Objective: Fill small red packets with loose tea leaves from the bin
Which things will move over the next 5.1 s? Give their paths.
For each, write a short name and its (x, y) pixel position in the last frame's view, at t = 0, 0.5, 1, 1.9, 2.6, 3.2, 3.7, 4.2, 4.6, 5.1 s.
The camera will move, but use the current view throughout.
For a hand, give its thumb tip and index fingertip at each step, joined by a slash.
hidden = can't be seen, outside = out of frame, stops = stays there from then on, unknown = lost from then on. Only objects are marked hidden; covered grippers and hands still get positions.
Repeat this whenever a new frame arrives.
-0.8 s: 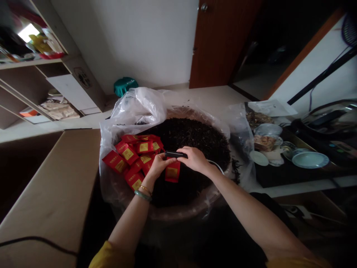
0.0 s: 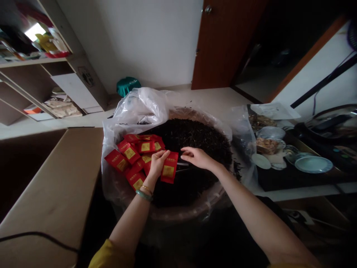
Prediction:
red tea packet: (169, 167) (170, 162) (151, 148) stops
red tea packet: hidden hidden hidden (158, 169) (179, 148) (178, 152) (177, 153) (178, 155) (181, 157) (179, 158)
left hand: (171, 151)/(170, 156) (164, 148)/(163, 149) (147, 180)/(139, 172) (143, 169)/(145, 170) (177, 151)/(178, 151) (176, 153)/(178, 153) (169, 148)/(169, 143) unknown
right hand: (181, 159)/(178, 152) (176, 150)/(175, 149) (176, 155)/(175, 153) (175, 156)/(172, 151) (188, 144)/(185, 132) (186, 146)/(187, 152) (177, 155)/(175, 153) (179, 152)/(174, 153) (177, 151)/(172, 154) (176, 155)/(173, 159)

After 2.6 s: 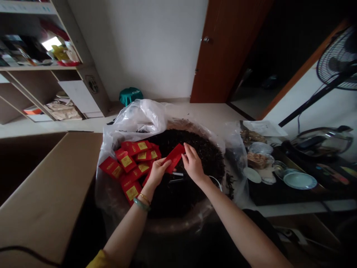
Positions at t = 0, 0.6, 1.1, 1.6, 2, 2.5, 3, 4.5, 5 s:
red tea packet: (175, 158) (174, 161) (172, 162) (173, 164) (176, 166) (174, 168) (173, 169) (169, 164) (169, 164)
pinch of dark tea leaves: hidden hidden hidden hidden hidden hidden hidden (186, 161) (180, 154)
left hand: (172, 160)/(174, 161) (172, 162)/(173, 163) (165, 157)/(166, 152) unknown
right hand: (183, 154)/(181, 142) (181, 156)/(182, 162) (173, 164)/(171, 162) (174, 161)/(169, 162) (172, 160)/(168, 163) (172, 164)/(169, 168) (170, 164)/(166, 169) (190, 165)/(186, 158) (176, 156)/(176, 149)

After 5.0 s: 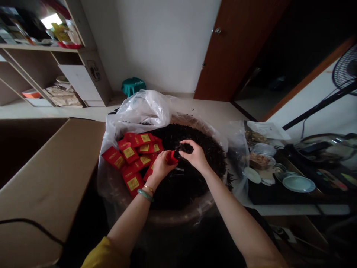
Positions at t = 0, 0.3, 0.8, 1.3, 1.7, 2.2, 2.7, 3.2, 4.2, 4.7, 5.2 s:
pinch of dark tea leaves: (184, 149) (181, 151) (173, 156) hidden hidden hidden hidden hidden hidden hidden hidden
left hand: (176, 163)/(172, 153) (174, 164)/(171, 151) (175, 160)/(170, 151) (174, 160)/(169, 151) (175, 161)/(171, 150) (176, 163)/(168, 150) (174, 163)/(169, 146) (173, 163)/(167, 144) (182, 172)/(180, 165) (162, 157)/(168, 155) (181, 166)/(174, 148)
right hand: (180, 151)/(180, 143) (178, 153)/(176, 142) (178, 156)/(170, 153) (184, 162)/(187, 146) (188, 163)/(185, 155) (176, 152)/(175, 144) (175, 159)/(173, 153) (176, 161)/(174, 154) (182, 150)/(183, 154) stops

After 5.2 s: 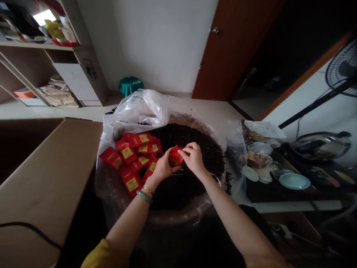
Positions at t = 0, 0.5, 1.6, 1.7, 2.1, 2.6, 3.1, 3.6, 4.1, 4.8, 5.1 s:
left hand: (180, 166)/(173, 148) (161, 157)/(163, 156) (171, 158)/(168, 149) (171, 159)/(169, 149) (171, 159)/(168, 148) (172, 159)/(168, 149) (174, 161)/(169, 150) (172, 161)/(169, 150) (174, 155)/(174, 154) (173, 156)/(170, 156) (171, 155)/(168, 152)
right hand: (179, 150)/(180, 153) (187, 148)/(186, 149) (181, 156)/(180, 152) (179, 164)/(177, 156) (185, 159)/(182, 156) (178, 150)/(176, 142) (176, 149)/(171, 144) (172, 158)/(168, 154) (177, 154)/(174, 154) (187, 148)/(184, 148) (177, 158)/(173, 154)

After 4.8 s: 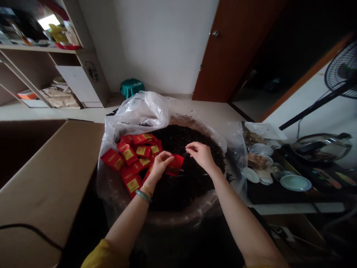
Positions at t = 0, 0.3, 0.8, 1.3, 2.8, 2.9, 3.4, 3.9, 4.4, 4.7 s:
black handheld heat sealer: (180, 173) (180, 173) (180, 173) (180, 173) (179, 172) (180, 172) (177, 174) (176, 167) (177, 156) (177, 160)
red tea packet: (175, 165) (173, 158) (171, 159) (170, 158) (165, 162) (165, 163) (162, 161) (161, 160) (168, 170) (169, 172)
left hand: (174, 157)/(171, 157) (172, 156)/(169, 153) (175, 162)/(172, 150) (176, 161)/(172, 150) (172, 155)/(170, 153) (171, 155)/(169, 153) (168, 153)/(166, 152) (166, 152)/(165, 150) (177, 166)/(176, 164) (180, 169)/(178, 165)
right hand: (188, 149)/(185, 149) (178, 159)/(174, 155) (176, 159)/(172, 155) (175, 155)/(172, 157) (187, 180)/(182, 169) (185, 178)/(181, 169) (185, 182)/(184, 170) (182, 174)/(180, 166) (178, 163)/(177, 152) (178, 164)/(177, 161)

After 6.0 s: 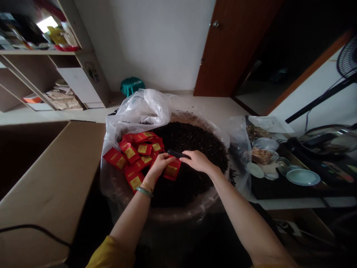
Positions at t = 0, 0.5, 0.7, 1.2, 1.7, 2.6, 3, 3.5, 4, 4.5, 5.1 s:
black handheld heat sealer: (178, 154) (185, 155) (183, 158) (180, 161) (176, 163) (176, 163) (176, 163) (176, 163) (176, 163) (176, 163) hidden
red tea packet: (172, 169) (168, 165) (169, 165) (167, 167) (151, 174) (151, 174) (151, 174) (151, 174) (151, 174) hidden hidden
red tea packet: hidden hidden hidden hidden hidden (139, 187) (173, 153) (175, 159) (174, 161) (177, 153) (173, 157)
left hand: (178, 158)/(177, 158) (171, 151)/(169, 154) (170, 150)/(169, 156) (170, 151)/(168, 157) (144, 147)/(138, 144) (134, 180)/(136, 183) (158, 158)/(156, 156) (175, 153)/(171, 160) (175, 153)/(172, 161) (172, 153)/(172, 151) (162, 148)/(163, 145)
right hand: (181, 159)/(181, 159) (187, 159)/(189, 155) (184, 161)/(184, 157) (176, 151)/(175, 152) (173, 156)/(172, 154) (170, 167)/(167, 166) (183, 144)/(177, 143) (178, 152)/(172, 145) (178, 153)/(174, 143) (181, 150)/(183, 154) (174, 156)/(175, 161)

